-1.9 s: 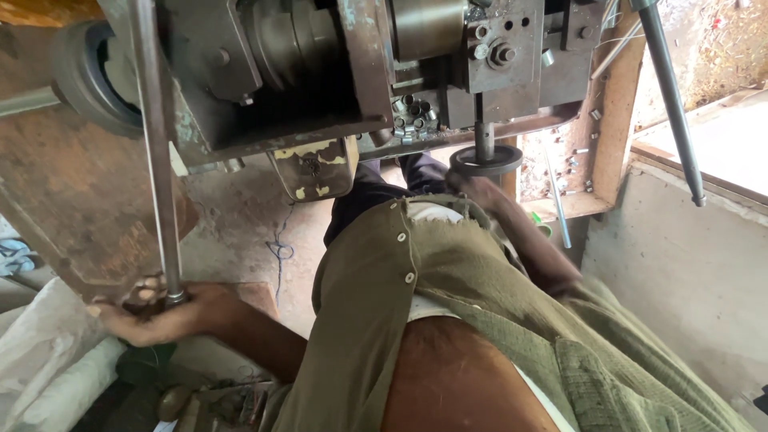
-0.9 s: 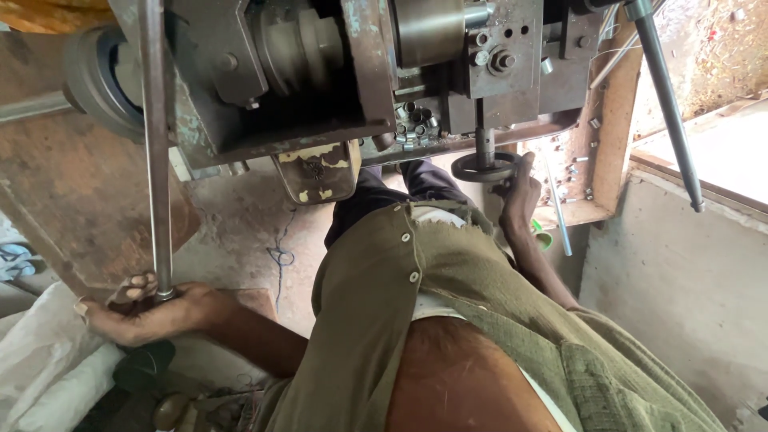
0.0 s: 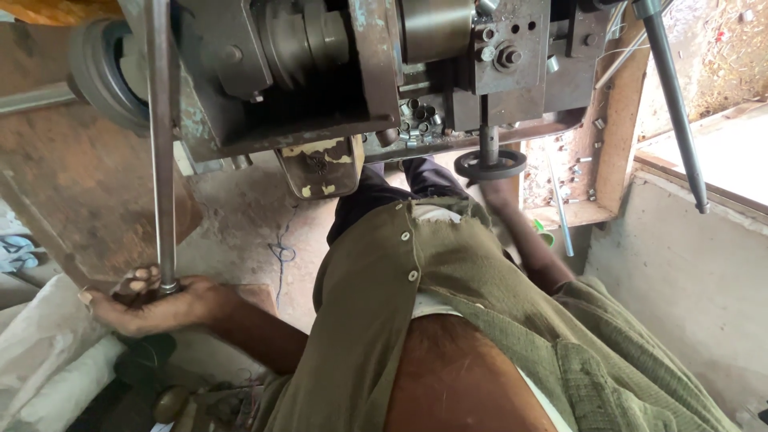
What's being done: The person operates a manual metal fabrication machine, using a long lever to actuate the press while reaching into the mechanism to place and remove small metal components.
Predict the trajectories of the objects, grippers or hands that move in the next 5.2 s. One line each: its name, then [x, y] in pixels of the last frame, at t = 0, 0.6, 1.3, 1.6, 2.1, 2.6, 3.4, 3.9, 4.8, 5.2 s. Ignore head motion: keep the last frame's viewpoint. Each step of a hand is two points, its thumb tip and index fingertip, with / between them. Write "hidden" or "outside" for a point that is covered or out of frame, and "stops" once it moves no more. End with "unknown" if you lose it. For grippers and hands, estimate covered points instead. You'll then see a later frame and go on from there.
left hand: [175, 283]/[92, 300] [173, 275]/[110, 307] [192, 287]/[89, 305] [191, 284]/[91, 302] [157, 302]/[89, 302] [185, 291]/[98, 307] [170, 305]/[95, 306] [195, 291]/[90, 304] [153, 308]/[81, 308] [165, 288]/[94, 300]
right hand: [473, 163]/[469, 159] [473, 166]/[469, 163] [523, 161]/[497, 166] [549, 153]/[507, 165] [544, 149]/[518, 182] [508, 174]/[499, 174] [501, 174]/[495, 173] [542, 152]/[507, 153] [485, 168]/[476, 183] [500, 192]/[482, 188]

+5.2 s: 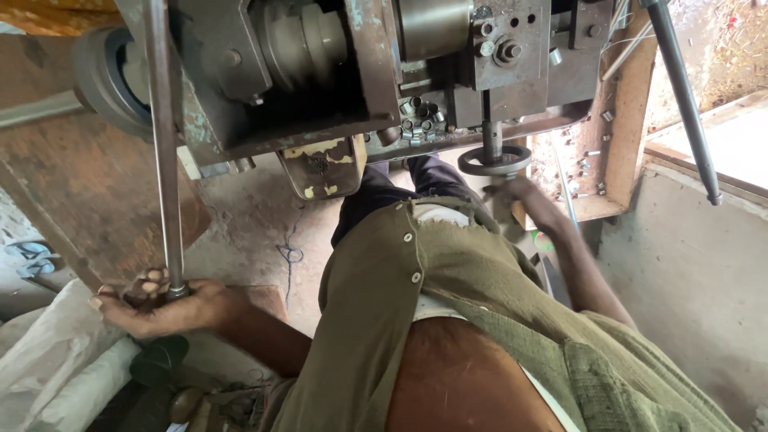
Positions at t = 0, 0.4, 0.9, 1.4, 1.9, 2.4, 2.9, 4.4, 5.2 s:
left hand: [175, 292]/[107, 304] [154, 292]/[100, 311] [190, 294]/[105, 303] [175, 296]/[106, 306] [119, 319]/[101, 284] [173, 285]/[108, 299] [171, 284]/[104, 303] [150, 310]/[101, 297] [175, 270]/[123, 305]
right hand: [507, 192]/[488, 188] [478, 171]/[466, 165] [466, 182]/[469, 177] [554, 148]/[512, 166] [546, 151]/[515, 157] [512, 186]/[499, 186] [458, 173]/[463, 169] [539, 147]/[509, 169] [481, 165]/[472, 159]

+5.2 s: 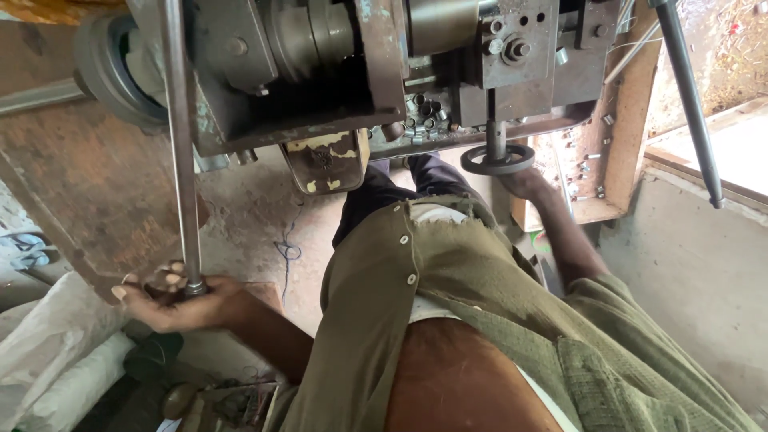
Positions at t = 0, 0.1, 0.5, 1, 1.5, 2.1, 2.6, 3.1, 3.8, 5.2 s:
left hand: [176, 263]/[123, 298] [182, 267]/[120, 297] [170, 278]/[105, 299] [147, 300]/[98, 291] [116, 314]/[88, 287] [159, 291]/[102, 289] [176, 271]/[114, 297] [158, 298]/[97, 285] [103, 301]/[102, 272] [150, 301]/[102, 288]
right hand: [484, 164]/[474, 157] [478, 164]/[474, 159] [514, 164]/[508, 158] [555, 148]/[516, 157] [561, 145]/[527, 175] [517, 169]/[508, 169] [473, 164]/[475, 161] [471, 179]/[473, 179] [557, 144]/[515, 159] [493, 186]/[482, 188]

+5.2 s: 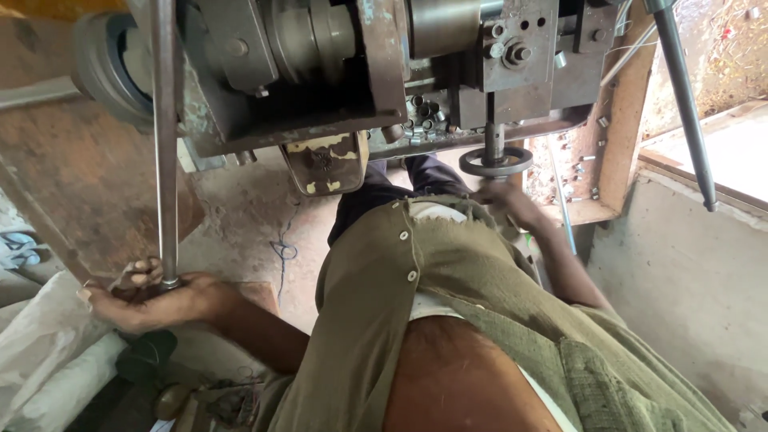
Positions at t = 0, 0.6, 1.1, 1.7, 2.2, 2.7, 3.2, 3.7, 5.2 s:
left hand: [144, 304]/[95, 291] [144, 288]/[82, 297] [123, 314]/[88, 289] [151, 287]/[96, 294] [169, 273]/[120, 303] [152, 303]/[96, 296] [182, 282]/[98, 299] [149, 285]/[100, 293] [131, 301]/[80, 291]
right hand: [489, 188]/[478, 189] [544, 151]/[510, 154] [555, 151]/[510, 164] [506, 163]/[500, 161] [484, 167]/[474, 162] [472, 177]/[464, 169] [552, 147]/[512, 150] [553, 151]/[511, 164] [461, 177]/[460, 170]

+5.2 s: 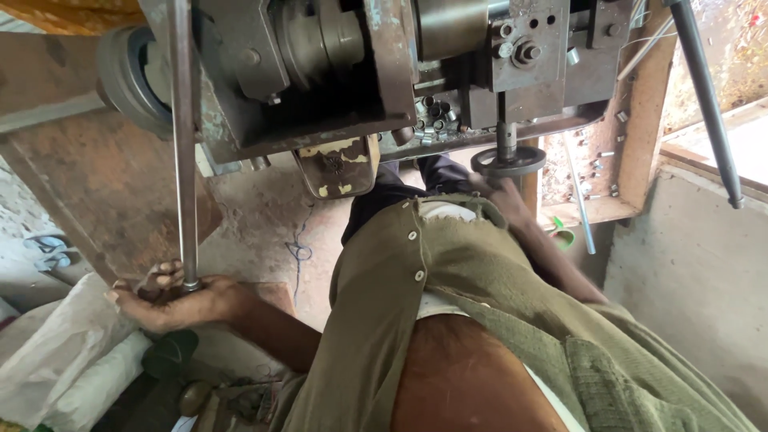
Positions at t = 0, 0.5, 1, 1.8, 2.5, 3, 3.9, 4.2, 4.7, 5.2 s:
long steel lever: [185, 144] [186, 141] [188, 142] [207, 143] [184, 141] [183, 145] [189, 151] [205, 154] [186, 153] [187, 153]
left hand: [153, 299]/[106, 290] [172, 271]/[122, 291] [167, 283]/[126, 291] [203, 268]/[165, 299] [148, 308]/[105, 299] [173, 277]/[125, 295] [176, 274]/[127, 299] [178, 282]/[143, 303] [146, 304]/[118, 287] [162, 277]/[116, 296]
right hand: [473, 176]/[473, 170] [576, 142]/[530, 164] [554, 153]/[529, 158] [505, 161]/[491, 162] [503, 169]/[495, 172] [566, 144]/[528, 169] [523, 192]/[503, 188] [505, 165]/[493, 161] [496, 168]/[493, 162] [568, 144]/[525, 162]

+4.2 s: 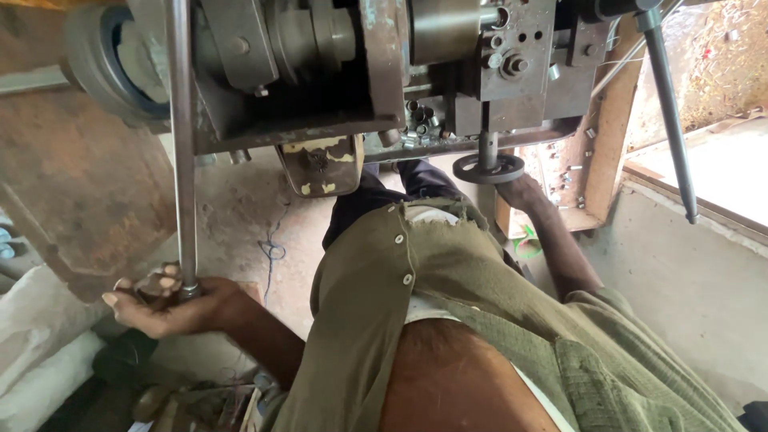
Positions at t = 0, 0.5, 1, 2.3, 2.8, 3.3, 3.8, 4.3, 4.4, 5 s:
long steel lever: [184, 146] [162, 144] [164, 144] [176, 147] [166, 138] [162, 140] [163, 142] [166, 144] [164, 144] [159, 142]
left hand: [148, 280]/[107, 303] [109, 304]/[78, 285] [131, 274]/[77, 294] [162, 265]/[111, 302] [152, 268]/[85, 296] [127, 299]/[80, 289] [137, 283]/[85, 292] [145, 276]/[86, 291] [158, 265]/[90, 296] [147, 276]/[89, 301]
right hand: [485, 172]/[473, 169] [476, 176]/[473, 170] [545, 154]/[503, 171] [476, 172]/[468, 168] [509, 178]/[501, 164] [541, 158]/[502, 159] [545, 155]/[501, 170] [473, 171]/[470, 166] [504, 184]/[496, 182] [455, 184]/[454, 178]

